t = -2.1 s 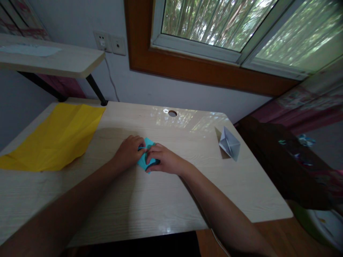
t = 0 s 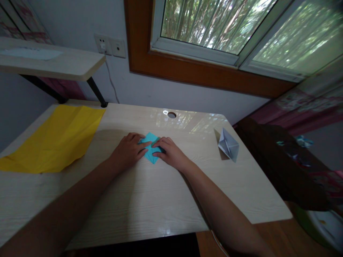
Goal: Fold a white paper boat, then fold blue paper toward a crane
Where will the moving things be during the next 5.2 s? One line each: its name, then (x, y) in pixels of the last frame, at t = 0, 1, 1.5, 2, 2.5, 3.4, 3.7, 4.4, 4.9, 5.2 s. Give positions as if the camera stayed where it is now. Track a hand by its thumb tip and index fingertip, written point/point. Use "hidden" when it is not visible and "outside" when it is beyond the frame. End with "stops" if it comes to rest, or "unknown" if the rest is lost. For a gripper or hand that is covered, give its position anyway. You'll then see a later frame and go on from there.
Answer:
left hand: (146, 150)/(152, 144) (145, 148)/(150, 141) (140, 141)/(142, 132) (146, 149)/(150, 142) (140, 141)/(144, 133) (141, 144)/(141, 140) (141, 145)/(143, 140) (142, 146)/(144, 139) (142, 145)/(144, 139) (141, 145)/(142, 141)
right hand: (153, 156)/(152, 149) (151, 162)/(152, 154) (150, 163)/(152, 156) (151, 162)/(152, 155) (151, 160)/(152, 155) (154, 154)/(153, 154) (155, 152)/(154, 151) (160, 149)/(151, 145) (162, 150)/(150, 149) (162, 150)/(151, 147)

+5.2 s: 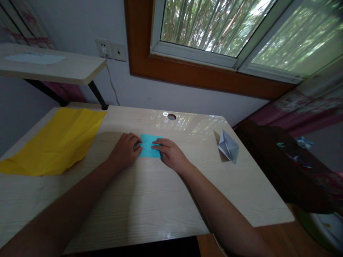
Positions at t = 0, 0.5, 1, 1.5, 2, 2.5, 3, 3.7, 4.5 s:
left hand: (141, 147)/(142, 143) (142, 145)/(141, 144) (143, 144)/(143, 142) (143, 144)/(144, 143) (137, 136)/(139, 133) (135, 139)/(133, 129) (144, 143)/(146, 139) (144, 144)/(145, 143) (146, 146)/(145, 136)
right hand: (163, 152)/(151, 149) (162, 151)/(152, 148) (156, 152)/(150, 148) (154, 155)/(150, 147) (158, 148)/(154, 147) (166, 140)/(164, 138) (165, 143)/(161, 138) (157, 152)/(154, 158) (156, 151)/(154, 151)

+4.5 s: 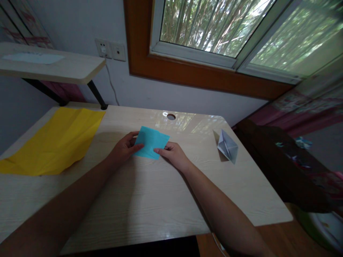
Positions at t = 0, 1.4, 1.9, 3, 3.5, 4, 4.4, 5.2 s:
blue origami paper: (151, 142) (150, 139) (148, 137) (155, 136) (155, 136) (154, 136) (155, 137) (153, 150)
left hand: (145, 145)/(144, 136) (148, 150)/(144, 153) (145, 144)/(132, 122) (147, 151)/(147, 149) (147, 151)/(145, 143) (147, 151)/(145, 146) (147, 151)/(146, 147) (149, 159)/(149, 161)
right hand: (155, 151)/(154, 151) (155, 151)/(153, 152) (160, 146)/(157, 137) (161, 143)/(166, 143) (163, 140)/(166, 144) (162, 142)/(163, 143) (162, 141)/(162, 147) (158, 147)/(160, 145)

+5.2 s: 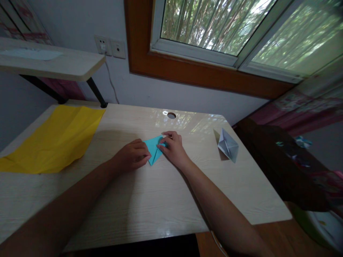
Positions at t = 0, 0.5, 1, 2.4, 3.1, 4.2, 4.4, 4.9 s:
left hand: (150, 158)/(149, 159) (151, 162)/(155, 162) (151, 164)/(159, 162) (152, 161)/(159, 156) (152, 161)/(158, 154) (150, 164)/(158, 161) stops
right hand: (159, 146)/(160, 144) (158, 145)/(159, 146) (158, 144)/(160, 146) (162, 139)/(164, 140) (165, 135)/(168, 139) (156, 151)/(155, 138) (156, 152)/(155, 138) (168, 135)/(165, 131)

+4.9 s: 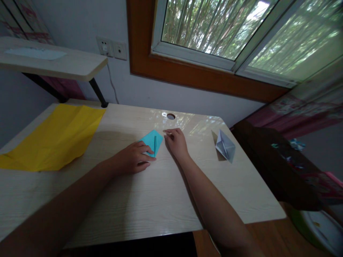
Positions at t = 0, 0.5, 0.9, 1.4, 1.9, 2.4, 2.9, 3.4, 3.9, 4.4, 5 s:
blue origami paper: (153, 143) (151, 143) (152, 144) (149, 145) (149, 146) (149, 146) (150, 148) (151, 150) (151, 151) (151, 152) (148, 153)
left hand: (149, 164)/(157, 161) (148, 162)/(157, 161) (146, 152)/(153, 148) (138, 140)/(143, 131) (136, 138)/(139, 129) (137, 138)/(139, 130) (133, 145)/(141, 138) (142, 150)/(149, 144) (143, 154)/(153, 144) (146, 149)/(148, 133) (146, 149)/(146, 146)
right hand: (167, 135)/(164, 131) (157, 145)/(155, 140) (156, 147)/(153, 140) (155, 152)/(153, 142) (155, 152)/(153, 142) (155, 154)/(153, 143) (154, 156)/(154, 146) (154, 158)/(154, 149) (154, 159)/(154, 151) (153, 162)/(153, 154) (152, 163)/(151, 155)

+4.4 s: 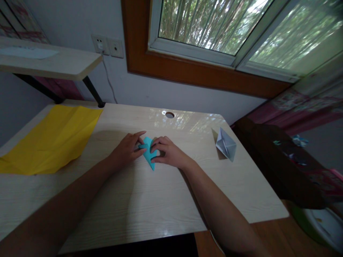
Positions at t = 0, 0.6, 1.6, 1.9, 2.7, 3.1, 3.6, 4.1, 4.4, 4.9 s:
blue origami paper: (150, 152) (146, 154) (144, 155) (143, 154) (142, 152) (143, 149) (144, 148) (147, 143) stops
left hand: (144, 150)/(146, 133) (144, 149)/(145, 146) (143, 148)/(139, 147) (142, 147)/(137, 147) (141, 145)/(137, 145) (141, 145)/(141, 140) (142, 146)/(141, 143) (143, 149)/(146, 141) stops
right hand: (152, 162)/(151, 154) (151, 164)/(149, 156) (147, 165)/(146, 156) (146, 163)/(145, 154) (147, 160)/(141, 156) (150, 153)/(145, 150) (151, 151)/(147, 146) (153, 149)/(150, 144) (153, 149)/(150, 142) (151, 149)/(149, 140)

